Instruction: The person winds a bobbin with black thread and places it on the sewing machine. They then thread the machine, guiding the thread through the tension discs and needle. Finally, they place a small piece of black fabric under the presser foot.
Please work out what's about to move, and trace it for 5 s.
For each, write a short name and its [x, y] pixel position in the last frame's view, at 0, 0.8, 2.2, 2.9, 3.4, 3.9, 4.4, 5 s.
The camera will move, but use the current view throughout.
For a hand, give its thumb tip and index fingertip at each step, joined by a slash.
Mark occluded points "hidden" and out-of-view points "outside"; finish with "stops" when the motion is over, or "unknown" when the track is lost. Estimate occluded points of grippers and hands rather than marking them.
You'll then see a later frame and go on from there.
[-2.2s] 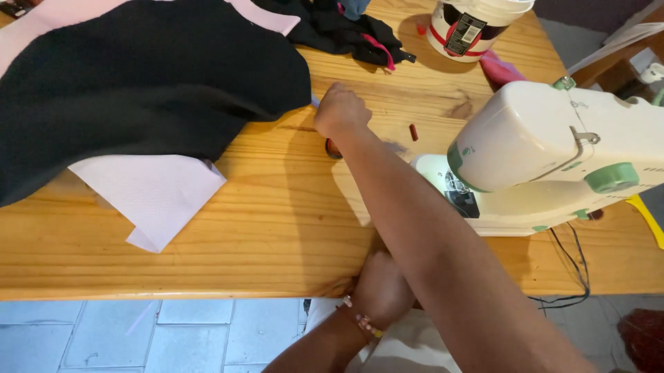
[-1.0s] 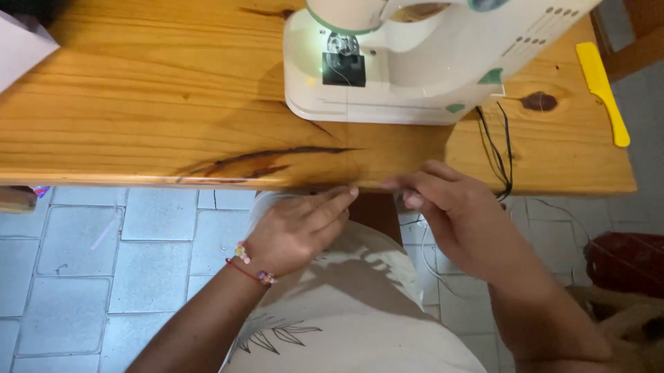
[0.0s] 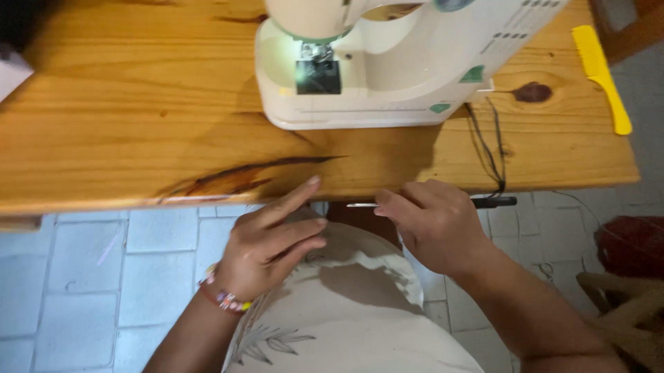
scissors with red and black handles: [425, 203] [523, 105] [520, 110] stops
dark square bobbin cover: [319, 78] [319, 78] [307, 86] [338, 142] [340, 164] stops
metal bobbin with white thread: hidden hidden hidden [314, 60] [314, 60] [319, 64] [333, 108] outside
left hand: [322, 243]/[320, 225] [280, 208]/[226, 208] [263, 88]/[285, 69] [240, 82]/[246, 77] [316, 96]/[306, 72] [317, 66]/[307, 84] [323, 113]/[323, 83] [333, 148]/[362, 141]
right hand: [392, 197]/[385, 204] [524, 156]/[518, 118] [326, 96]/[313, 73] [340, 159]/[337, 136] [354, 81]/[327, 77] [368, 75]/[334, 66] [341, 122]/[335, 109] outside

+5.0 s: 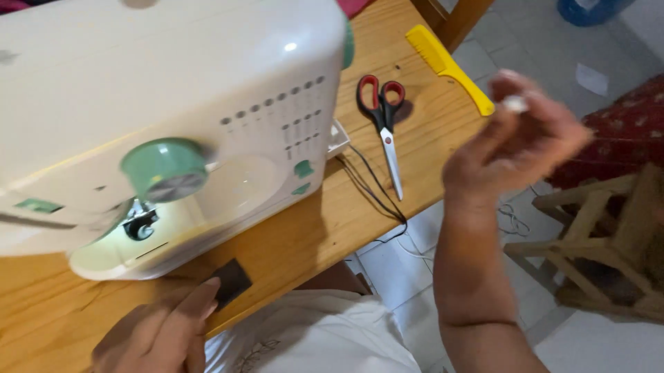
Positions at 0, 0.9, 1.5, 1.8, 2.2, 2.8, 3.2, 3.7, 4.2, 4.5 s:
metal bobbin with white thread: [514, 105] [324, 140] hidden hidden hidden hidden hidden hidden hidden hidden
metal bobbin with black thread: hidden [323, 123] [338, 117] [347, 113] [359, 108] [181, 297] [104, 309] [107, 299] [121, 245] [135, 233]
left hand: [188, 307]/[216, 285] [206, 316]/[217, 288] [221, 314]/[225, 285] [217, 316]/[221, 290] [210, 296]/[224, 275] [198, 293]/[189, 276] [109, 314]/[116, 281] [115, 290]/[94, 277] [135, 240]/[116, 244] [141, 232]/[123, 249]
right hand: [483, 99]/[493, 87] [461, 51]/[461, 22] [329, 113]/[331, 107] [329, 114]/[315, 98] [367, 106]/[374, 110] [219, 306]/[222, 244] [159, 310]/[161, 301] [146, 293]/[148, 289] [166, 247]/[171, 250] [163, 234]/[165, 234]

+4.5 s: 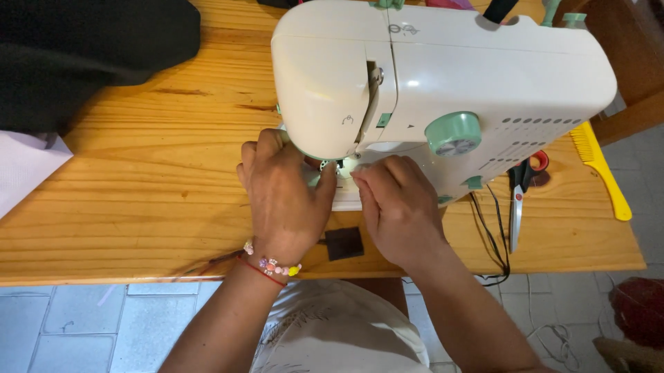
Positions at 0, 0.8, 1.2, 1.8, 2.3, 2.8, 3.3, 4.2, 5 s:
left hand: [328, 168]/[313, 173] [330, 182]/[332, 177] [334, 192]/[330, 175] [337, 198]/[328, 175] [345, 203]/[328, 171] [340, 208]/[321, 170] [309, 160]/[300, 154] [331, 267]/[333, 262] [340, 258]/[348, 257]
right hand: [359, 175]/[356, 176] [357, 165]/[356, 165] [363, 149]/[361, 155] [387, 148]/[384, 149] [378, 139]/[379, 155] [391, 167]/[382, 154] [373, 151]/[375, 154] [401, 158]/[383, 142] [373, 157]/[369, 148]

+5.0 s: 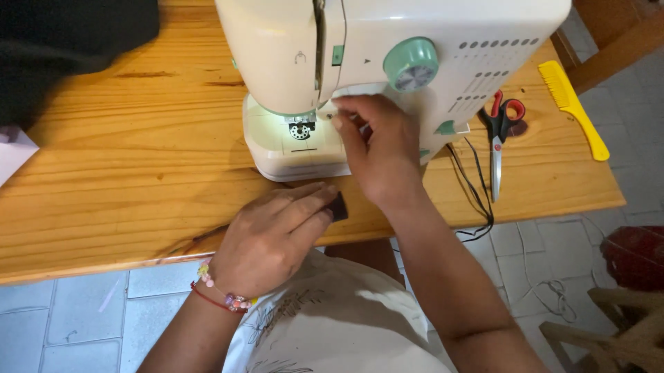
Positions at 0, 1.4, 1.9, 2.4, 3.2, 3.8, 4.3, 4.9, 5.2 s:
left hand: [318, 215]/[326, 215] [326, 207]/[333, 201] [324, 207]/[332, 203] [349, 228]/[348, 222] [334, 196]/[326, 186] [289, 142]/[297, 142] [287, 123]/[291, 128] [271, 110]/[275, 128] [274, 112]/[277, 135]
right hand: [342, 113]/[337, 105] [511, 54]/[555, 46] [540, 37]/outside [324, 171]/[323, 147] [327, 168]/[320, 165] [309, 129]/[307, 140] [307, 121]/[309, 130] [315, 116]/[313, 117] [314, 119]/[310, 118]

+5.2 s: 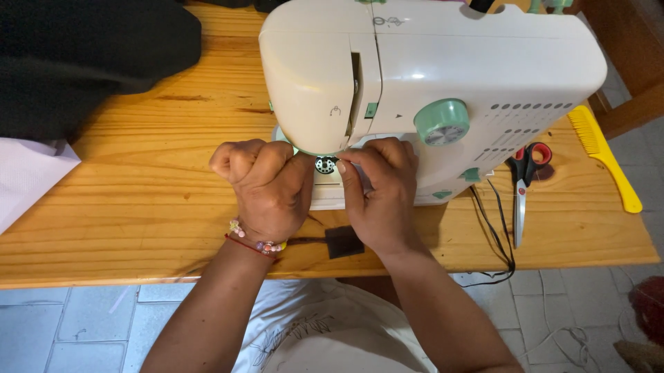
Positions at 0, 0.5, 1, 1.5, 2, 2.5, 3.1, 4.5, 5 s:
left hand: [304, 150]/[305, 172] [300, 152]/[302, 170] [298, 154]/[301, 173] [294, 146]/[301, 174] [299, 148]/[304, 173] [305, 151]/[306, 167] [316, 211]/[341, 197] [316, 204]/[344, 198] [325, 216]/[348, 212]
right hand: [342, 159]/[339, 158] [340, 161]/[337, 159] [341, 160]/[338, 158] [336, 156]/[343, 160] [337, 156]/[341, 164] [341, 167]/[343, 169] [510, 206]/[503, 184] [602, 149]/[599, 116] [352, 193]/[337, 167]

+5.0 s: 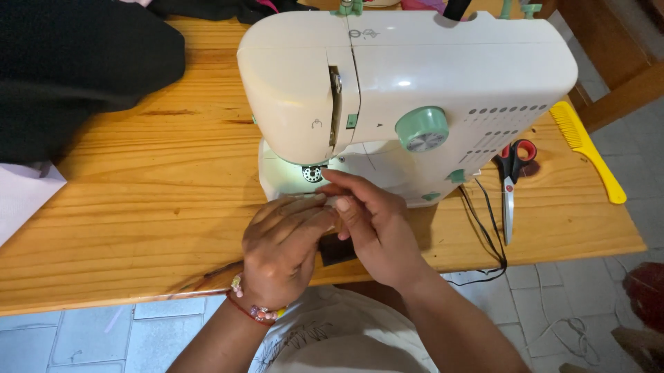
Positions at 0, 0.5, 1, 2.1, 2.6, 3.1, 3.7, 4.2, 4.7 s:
left hand: [314, 221]/[338, 216] [322, 221]/[332, 206] [304, 186]/[320, 167] [297, 205]/[328, 165] [303, 218]/[336, 188] [326, 244]/[345, 231] [354, 279]/[351, 278] [339, 277]/[350, 276] [325, 286]/[333, 273]
right hand: [340, 197]/[325, 172] [346, 162]/[338, 162] [337, 170]/[328, 170] [346, 193]/[339, 197] [345, 207]/[348, 218] [354, 238]/[351, 246] [377, 273]/[369, 285] [369, 263]/[359, 269] [366, 270]/[357, 270]

